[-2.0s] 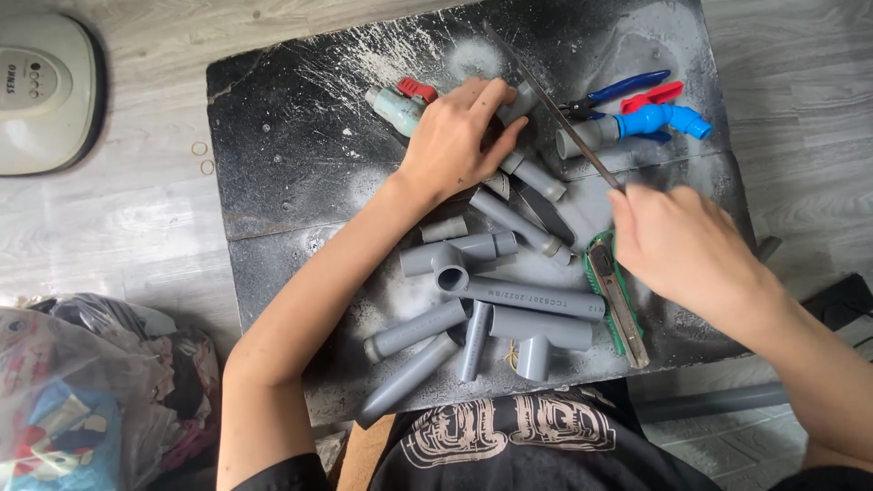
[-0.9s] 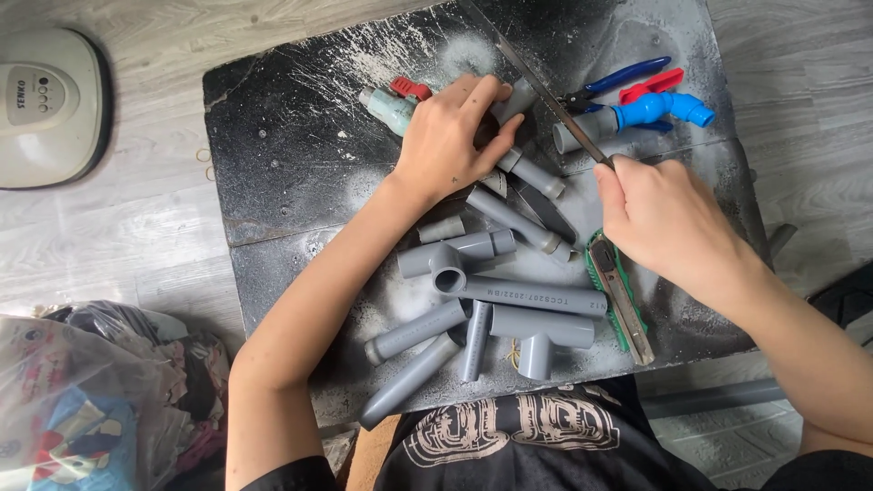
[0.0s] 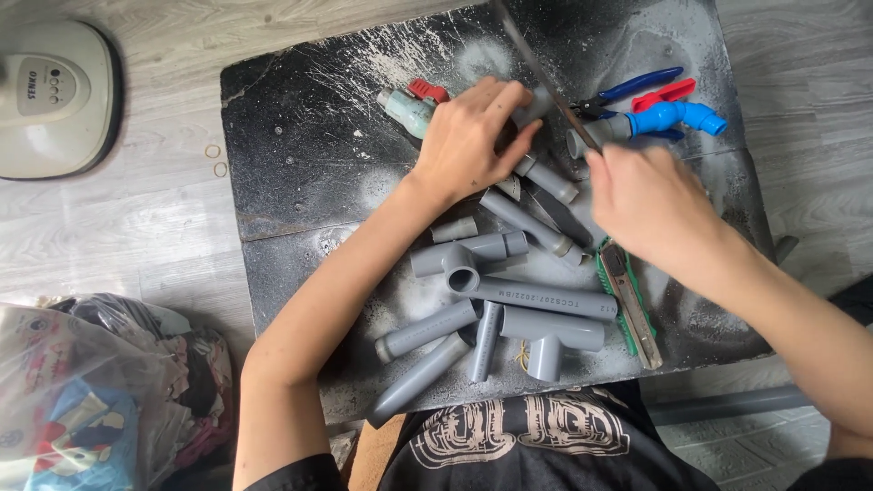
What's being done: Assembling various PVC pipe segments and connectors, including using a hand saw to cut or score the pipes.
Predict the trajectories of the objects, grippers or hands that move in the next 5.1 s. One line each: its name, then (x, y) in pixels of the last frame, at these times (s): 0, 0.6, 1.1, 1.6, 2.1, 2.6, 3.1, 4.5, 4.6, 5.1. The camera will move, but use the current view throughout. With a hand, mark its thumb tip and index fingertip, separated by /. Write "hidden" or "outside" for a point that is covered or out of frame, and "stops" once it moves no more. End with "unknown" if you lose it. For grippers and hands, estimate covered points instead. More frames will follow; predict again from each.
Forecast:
hacksaw blade with taped ends: (542, 75) (540, 68) (535, 61) (532, 57) (533, 59) (553, 93) (566, 110) (619, 61) (630, 53) (604, 43)
left hand: (528, 118)/(520, 100) (530, 122)/(523, 97) (534, 124)/(527, 101) (533, 123)/(526, 102) (531, 123)/(528, 101) (530, 122)/(526, 98) (530, 126)/(524, 102) (527, 119)/(535, 73) (523, 119)/(541, 74) (498, 96)/(500, 65)
right hand: (596, 160)/(606, 193) (597, 161)/(608, 195) (590, 150)/(601, 186) (587, 145)/(603, 176) (585, 145)/(594, 182) (601, 180)/(615, 205) (628, 194)/(649, 236) (648, 137)/(644, 166) (654, 131)/(647, 160) (656, 128)/(638, 158)

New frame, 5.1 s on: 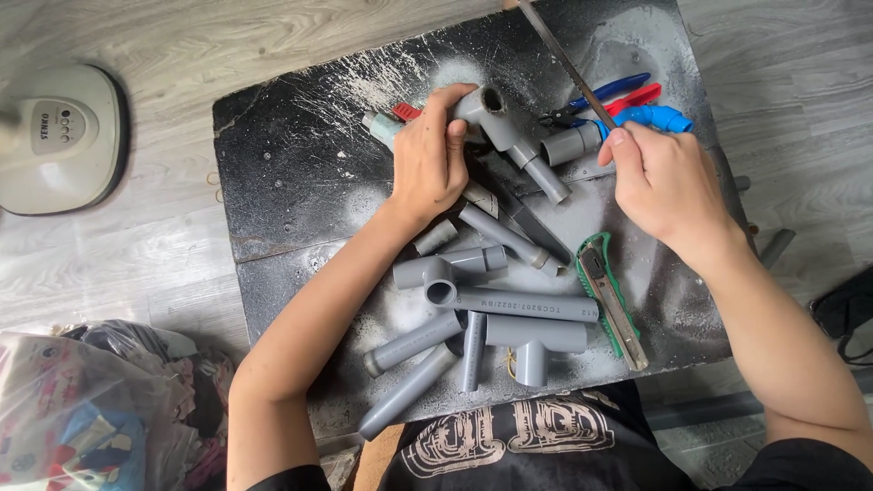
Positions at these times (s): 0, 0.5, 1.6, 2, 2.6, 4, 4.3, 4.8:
hacksaw blade with taped ends: (565, 61) (575, 64) (556, 60) (565, 63) (567, 46) (538, 63) stops
grey PVC pipe assembly with tee joint: (494, 121) (503, 125) (488, 145) (493, 140) (489, 137) (492, 143) stops
left hand: (465, 116)/(466, 88) (474, 121)/(472, 95) (486, 143)/(496, 105) (496, 135)/(480, 115) (500, 139)/(479, 120) (503, 153)/(494, 117) (501, 154)/(492, 124) (501, 153)/(493, 126)
right hand: (621, 136)/(608, 166) (626, 148)/(619, 115) (613, 146)/(604, 120) (612, 149)/(604, 103) (619, 142)/(619, 87) (606, 152)/(607, 126) stops

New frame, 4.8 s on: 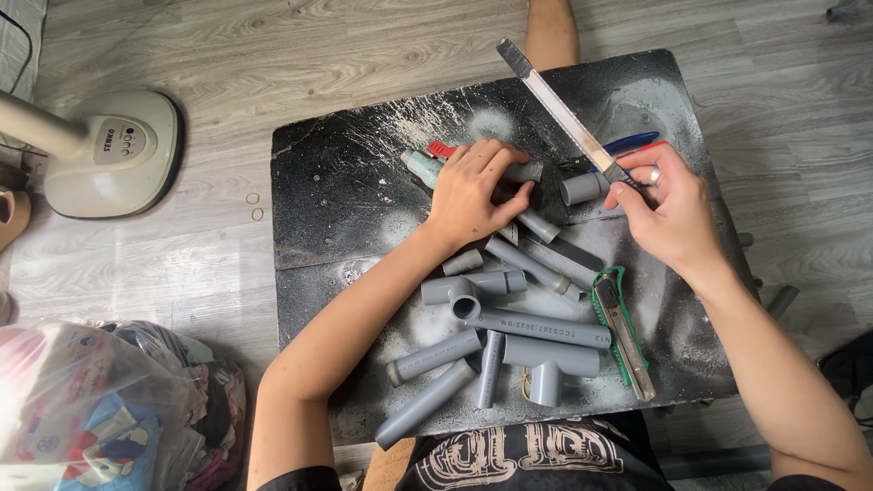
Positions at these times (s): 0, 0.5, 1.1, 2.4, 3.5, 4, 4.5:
hacksaw blade with taped ends: (559, 113) (564, 114) (564, 113) (575, 98) (532, 127) (524, 130) (548, 101)
left hand: (527, 185)/(521, 161) (527, 185)/(521, 162) (528, 184)/(521, 162) (524, 180)/(512, 137) (530, 168)/(516, 157) stops
right hand: (620, 193)/(622, 170) (622, 194)/(626, 170) (623, 194)/(626, 169) (629, 187)/(631, 160) (595, 207)/(568, 175) (594, 202)/(562, 178) (609, 198)/(582, 160)

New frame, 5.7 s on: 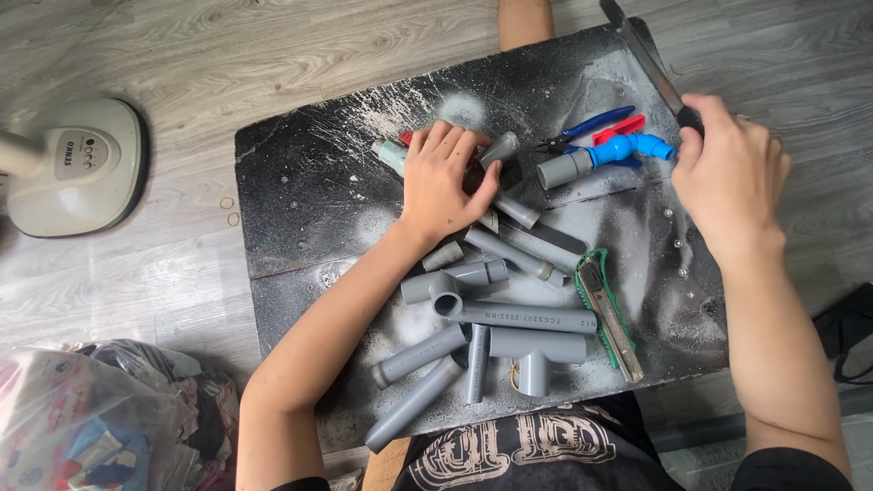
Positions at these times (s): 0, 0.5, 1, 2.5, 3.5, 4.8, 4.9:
hacksaw blade with taped ends: (652, 71) (655, 63) (708, 38) (663, 43) (638, 27) (500, 66) (500, 68)
right hand: (696, 136)/(692, 97) (698, 133)/(695, 85) (723, 109)/(725, 46) (690, 83)/(700, 81) (685, 56)/(677, 36) (582, 137)/(565, 131) (581, 139)/(565, 130)

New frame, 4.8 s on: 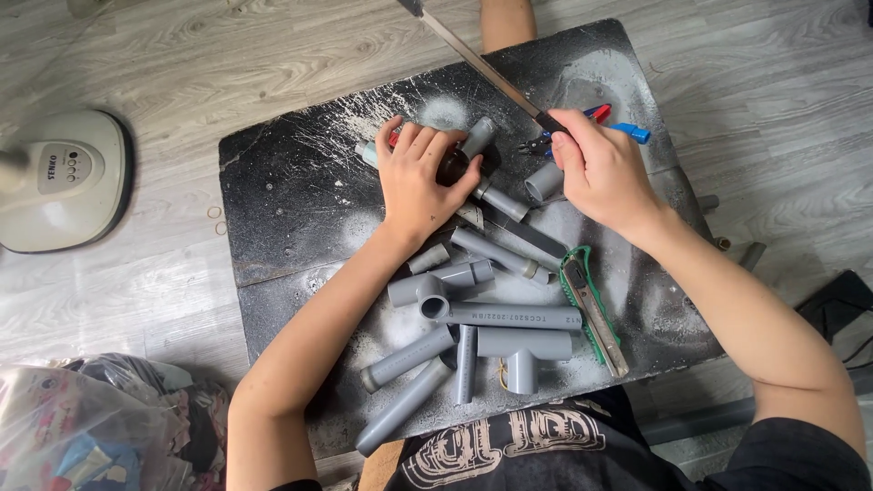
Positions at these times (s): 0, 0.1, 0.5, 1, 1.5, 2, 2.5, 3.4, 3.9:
hacksaw blade with taped ends: (480, 64) (480, 66) (462, 94) (468, 104) (483, 115) (481, 110) (477, 103) (488, 110) (489, 108)
right hand: (561, 132)/(545, 127) (560, 134)/(545, 126) (546, 148)/(513, 119) (555, 153)/(522, 130) (578, 163)/(548, 142) (565, 174)/(536, 150) (554, 170)/(528, 146) (541, 169)/(536, 150) (548, 167)/(539, 146)

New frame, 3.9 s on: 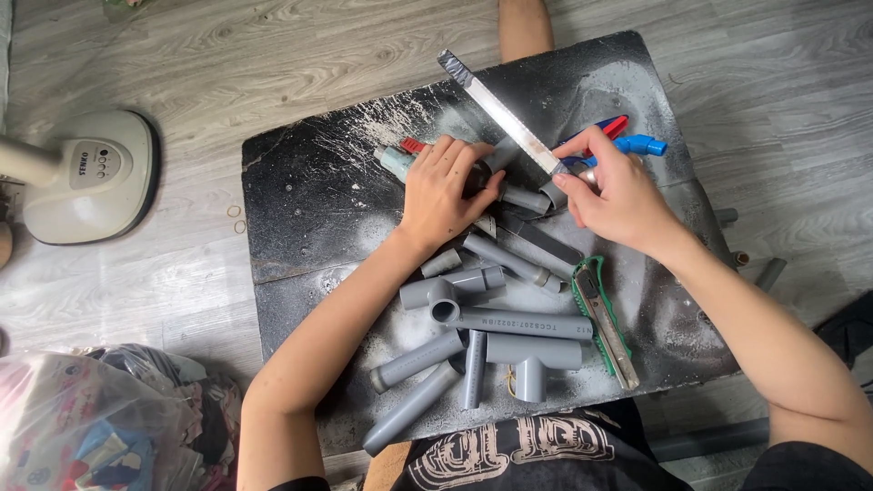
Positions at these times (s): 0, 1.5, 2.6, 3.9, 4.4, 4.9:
hacksaw blade with taped ends: (507, 120) (504, 117) (505, 119) (491, 113) stops

